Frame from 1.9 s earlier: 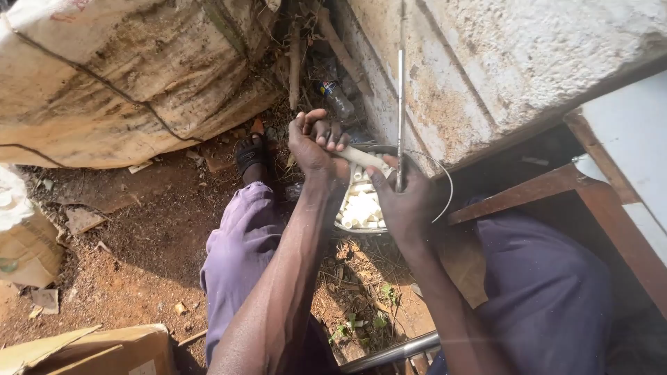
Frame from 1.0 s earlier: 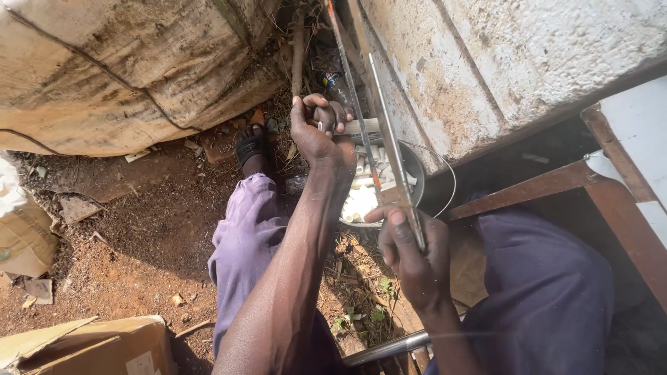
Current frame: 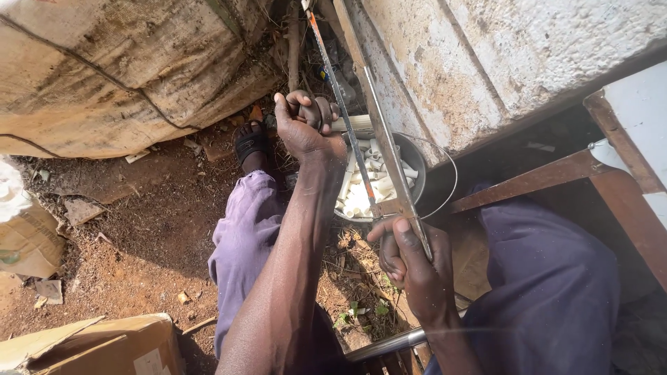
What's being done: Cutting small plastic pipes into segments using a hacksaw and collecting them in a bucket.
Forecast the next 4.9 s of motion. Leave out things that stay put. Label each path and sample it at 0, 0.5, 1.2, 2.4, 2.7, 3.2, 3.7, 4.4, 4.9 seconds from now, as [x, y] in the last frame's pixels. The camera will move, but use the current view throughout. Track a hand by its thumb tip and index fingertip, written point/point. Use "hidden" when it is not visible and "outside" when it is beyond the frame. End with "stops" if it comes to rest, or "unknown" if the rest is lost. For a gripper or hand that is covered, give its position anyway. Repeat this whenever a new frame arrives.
metal hacksaw: [375, 123] [371, 136] [370, 154] [386, 160] [384, 148] [378, 141] [384, 147] [382, 175] [407, 143]
short white plastic pipe: [344, 123] [341, 124] [337, 117] [341, 122] [337, 105] [330, 108] [334, 111] [336, 115] [372, 136]
left hand: [280, 95]/[307, 106] [274, 89]/[303, 98] [265, 77]/[299, 90] [281, 70]/[316, 89] [270, 60]/[308, 77] [256, 67]/[297, 83] [261, 73]/[299, 72] [264, 77]/[299, 81] [315, 81]/[349, 99]
right hand: [398, 221]/[370, 244] [406, 237]/[365, 265] [411, 257]/[360, 288] [431, 255]/[374, 291] [426, 241]/[366, 275] [435, 243]/[385, 275] [426, 236]/[414, 287] [403, 283]/[414, 343] [406, 231]/[409, 281]

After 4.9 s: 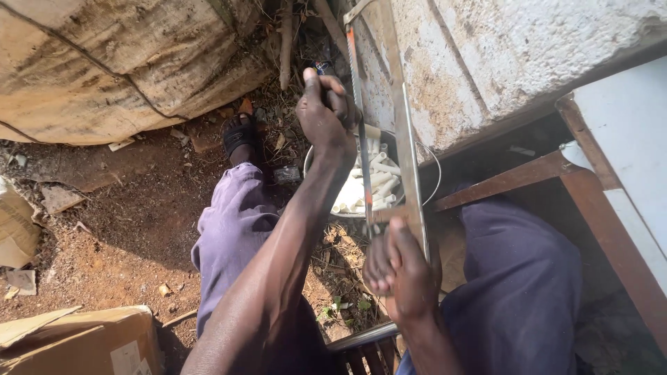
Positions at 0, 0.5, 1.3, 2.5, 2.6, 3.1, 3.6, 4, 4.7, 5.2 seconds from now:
metal hacksaw: [396, 135] [386, 149] [403, 134] [374, 166] [376, 174] [383, 168] [389, 109] [379, 112] [378, 169] [372, 144]
short white plastic pipe: [363, 129] [347, 105] [372, 131] [332, 109] [337, 106] [348, 112] [363, 124] [361, 130] [332, 109] [347, 120]
left hand: [308, 74]/[341, 93] [280, 58]/[315, 73] [316, 82]/[351, 93] [251, 70]/[293, 76] [259, 71]/[298, 76] [277, 71]/[318, 77] [310, 92]/[347, 87] [291, 86]/[326, 108] [260, 68]/[291, 96] [284, 81]/[311, 104]
right hand: [392, 222]/[394, 270] [386, 245]/[393, 298] [399, 221]/[403, 269] [381, 279]/[386, 320] [389, 293]/[385, 323] [386, 267]/[390, 321] [382, 184]/[378, 234] [377, 195]/[377, 246] [389, 276]/[400, 330] [367, 235]/[377, 284]

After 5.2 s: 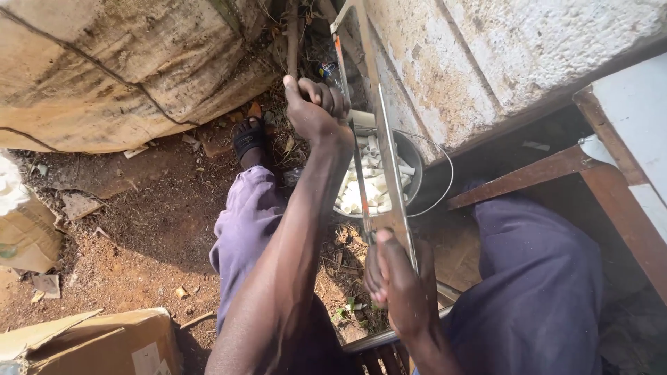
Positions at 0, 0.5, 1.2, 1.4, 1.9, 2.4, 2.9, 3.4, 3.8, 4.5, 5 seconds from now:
metal hacksaw: [380, 141] [413, 115] [385, 158] [403, 126] [416, 145] [410, 161] [416, 133] [412, 109] [405, 115] [402, 125] [449, 117]
short white plastic pipe: [354, 117] [387, 122] [358, 110] [378, 129] [384, 125] [378, 122] [387, 132] [383, 128] [373, 130] [378, 128] [352, 125]
left hand: [290, 80]/[318, 102] [327, 68]/[353, 106] [295, 83]/[322, 106] [314, 87]/[340, 116] [315, 77]/[344, 111] [302, 83]/[334, 112] [317, 86]/[346, 118] [315, 87]/[340, 113] [314, 86]/[341, 108] [326, 83]/[353, 114] [323, 95]/[342, 98]
right hand: [378, 233]/[389, 283] [407, 206]/[412, 253] [388, 255]/[395, 295] [398, 211]/[404, 260] [412, 245]/[419, 293] [407, 260]/[417, 310] [403, 222]/[405, 268] [423, 190]/[430, 236] [413, 194]/[420, 240] [402, 196]/[406, 238] [465, 189]/[478, 232]

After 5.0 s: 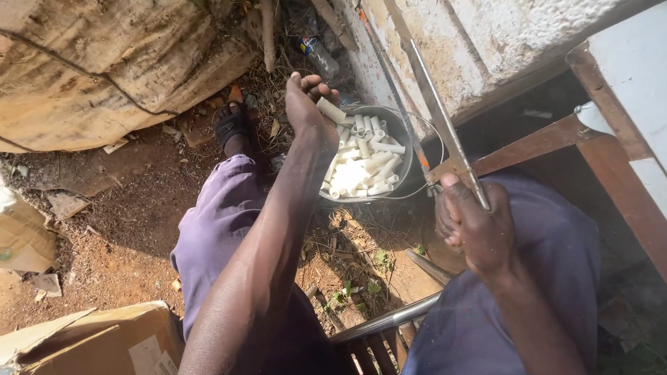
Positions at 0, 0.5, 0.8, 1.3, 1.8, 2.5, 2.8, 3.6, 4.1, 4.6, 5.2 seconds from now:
metal hacksaw: [425, 96] [446, 103] [447, 104] [465, 105] [456, 94] [422, 101] [392, 101] [597, 81] [660, 96] [657, 102] [625, 139]
short white plastic pipe: hidden hidden hidden hidden [370, 152] [343, 136] [350, 135] [512, 47] [560, 59] [570, 60] [582, 56]
left hand: [296, 78]/[316, 80] [317, 83]/[339, 90] [328, 89]/[341, 96] [376, 163]/[387, 154] [374, 158]/[374, 150] [339, 105]/[340, 124] [328, 96]/[341, 100] outside outside outside/[520, 18] outside
right hand: [446, 176]/[461, 223] [466, 186]/[486, 230] [469, 185]/[480, 233] [484, 181]/[491, 228] [481, 177]/[498, 219] [458, 199]/[471, 246] [443, 198]/[457, 245] [579, 272]/[567, 326] [623, 291]/[598, 346] [636, 305]/[620, 369] [609, 337]/outside

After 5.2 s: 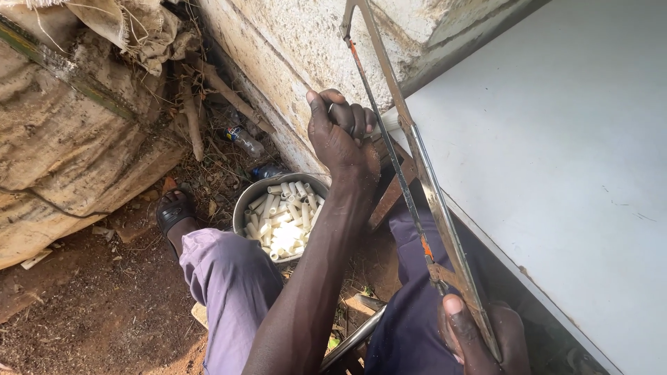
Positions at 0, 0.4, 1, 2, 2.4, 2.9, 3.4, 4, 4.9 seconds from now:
metal hacksaw: [417, 167] [424, 169] [412, 152] [426, 158] [417, 164] [349, 144] [241, 178] [260, 201] [286, 201]
short white plastic pipe: [382, 123] [384, 122] [379, 125] [388, 120] [384, 120] [330, 149] [238, 184] [231, 160] [234, 163]
left hand: [310, 96]/[342, 95] [312, 95]/[345, 94] [304, 97]/[335, 98] [311, 96]/[354, 103] [297, 95]/[336, 100] [242, 119]/[283, 127] [151, 168]/[188, 167] [147, 150]/[180, 144] [156, 143]/[193, 141]
right hand: [448, 299]/[462, 335] [455, 293]/[476, 353] [454, 279]/[476, 340] [457, 291]/[482, 359] [447, 303]/[469, 361] [372, 266]/[388, 307] [272, 259]/[292, 304] [289, 309]/[306, 340] [333, 303]/[306, 308]

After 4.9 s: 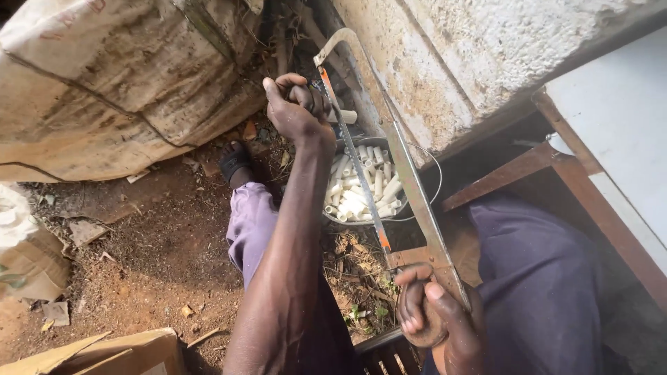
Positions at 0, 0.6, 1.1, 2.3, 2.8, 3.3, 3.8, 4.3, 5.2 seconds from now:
metal hacksaw: [396, 167] [433, 179] [407, 180] [410, 173] [394, 145] [399, 118] [400, 157] [392, 162] [390, 146]
short white plastic pipe: [338, 116] [353, 122] [341, 113] [339, 112] [345, 113] [368, 128] [348, 114] [346, 115] [353, 114]
left hand: [267, 82]/[304, 84] [294, 61]/[333, 80] [279, 69]/[315, 82] [268, 86]/[299, 83] [275, 77]/[310, 80] [301, 81]/[336, 91] [280, 72]/[313, 79] [273, 76]/[308, 81] [289, 81]/[318, 87]
right hand: [434, 285]/[398, 281] [489, 279]/[462, 309] [443, 292]/[430, 335] [442, 297]/[436, 335] [415, 251]/[413, 294] [407, 202]/[404, 249] [423, 263]/[428, 308] [408, 272]/[406, 320] [399, 243]/[408, 294]

